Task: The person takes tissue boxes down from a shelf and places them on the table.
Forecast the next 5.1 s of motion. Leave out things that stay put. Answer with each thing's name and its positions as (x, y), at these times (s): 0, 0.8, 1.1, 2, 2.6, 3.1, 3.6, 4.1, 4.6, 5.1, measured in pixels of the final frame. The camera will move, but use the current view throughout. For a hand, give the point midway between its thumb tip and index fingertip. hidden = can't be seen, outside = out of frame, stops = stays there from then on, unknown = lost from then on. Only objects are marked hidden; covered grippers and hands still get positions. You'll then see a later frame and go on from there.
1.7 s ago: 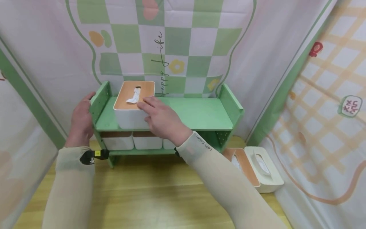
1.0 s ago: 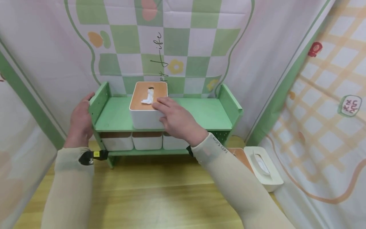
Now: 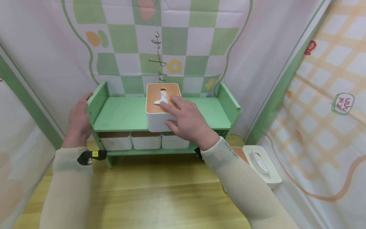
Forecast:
white tissue box with orange wooden lid: (164, 106) (174, 109) (176, 109) (177, 109) (178, 110) (179, 113) (179, 115) (179, 116) (182, 118) (187, 124)
right hand: (172, 113) (182, 116) (185, 116) (209, 119) (201, 114) (201, 116) (201, 118) (199, 119) (202, 122) (208, 128)

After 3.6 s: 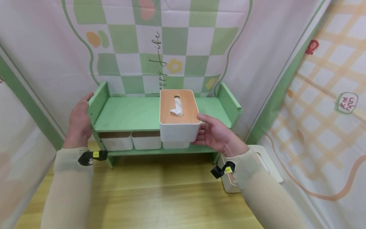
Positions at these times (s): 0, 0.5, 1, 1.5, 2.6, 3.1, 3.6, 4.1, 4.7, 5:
white tissue box with orange wooden lid: (180, 114) (179, 116) (183, 118) (187, 124) (199, 156) (200, 172) (199, 183) (200, 186) stops
right hand: (202, 118) (199, 119) (203, 122) (208, 127) (223, 165) (223, 182) (219, 191) (219, 195) stops

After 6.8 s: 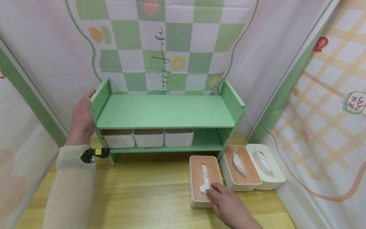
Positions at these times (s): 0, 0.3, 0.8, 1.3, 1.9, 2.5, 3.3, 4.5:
white tissue box with orange wooden lid: (206, 181) (206, 177) (207, 172) (208, 170) stops
right hand: (215, 196) (216, 191) (217, 184) (218, 181) (220, 178) (260, 115) (249, 97) (248, 98)

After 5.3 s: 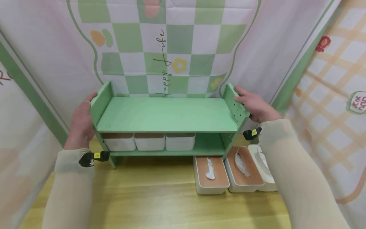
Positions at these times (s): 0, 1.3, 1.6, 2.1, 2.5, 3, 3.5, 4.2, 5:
left hand: (100, 94) (100, 95) (99, 94) (95, 104) (129, 136) (183, 156) (193, 148) (196, 146) (200, 148)
right hand: (243, 91) (242, 105) stops

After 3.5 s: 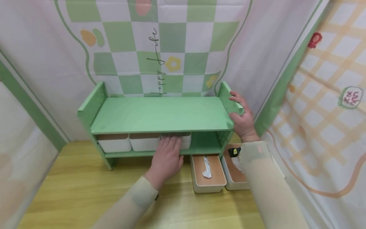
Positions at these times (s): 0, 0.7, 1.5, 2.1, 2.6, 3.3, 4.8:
white tissue box with pale bamboo lid: (176, 141) (176, 140) (178, 142) (181, 144) (182, 145) (182, 146) (182, 153)
left hand: (189, 147) (192, 145) (196, 147) (199, 153) (188, 147) (175, 147) (175, 150)

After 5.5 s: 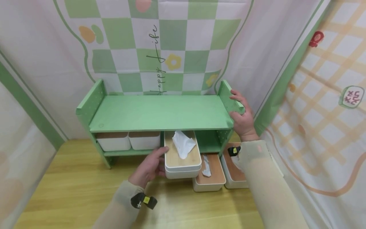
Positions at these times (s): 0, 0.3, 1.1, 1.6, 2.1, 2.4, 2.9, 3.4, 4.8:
white tissue box with pale bamboo lid: (182, 153) (182, 154) (177, 163) (168, 169) (161, 179) (154, 182) (153, 182) (152, 182) (155, 179)
left hand: (175, 148) (175, 149) (172, 158) (162, 165) (155, 174) (149, 178) (146, 178) (146, 178) (149, 177)

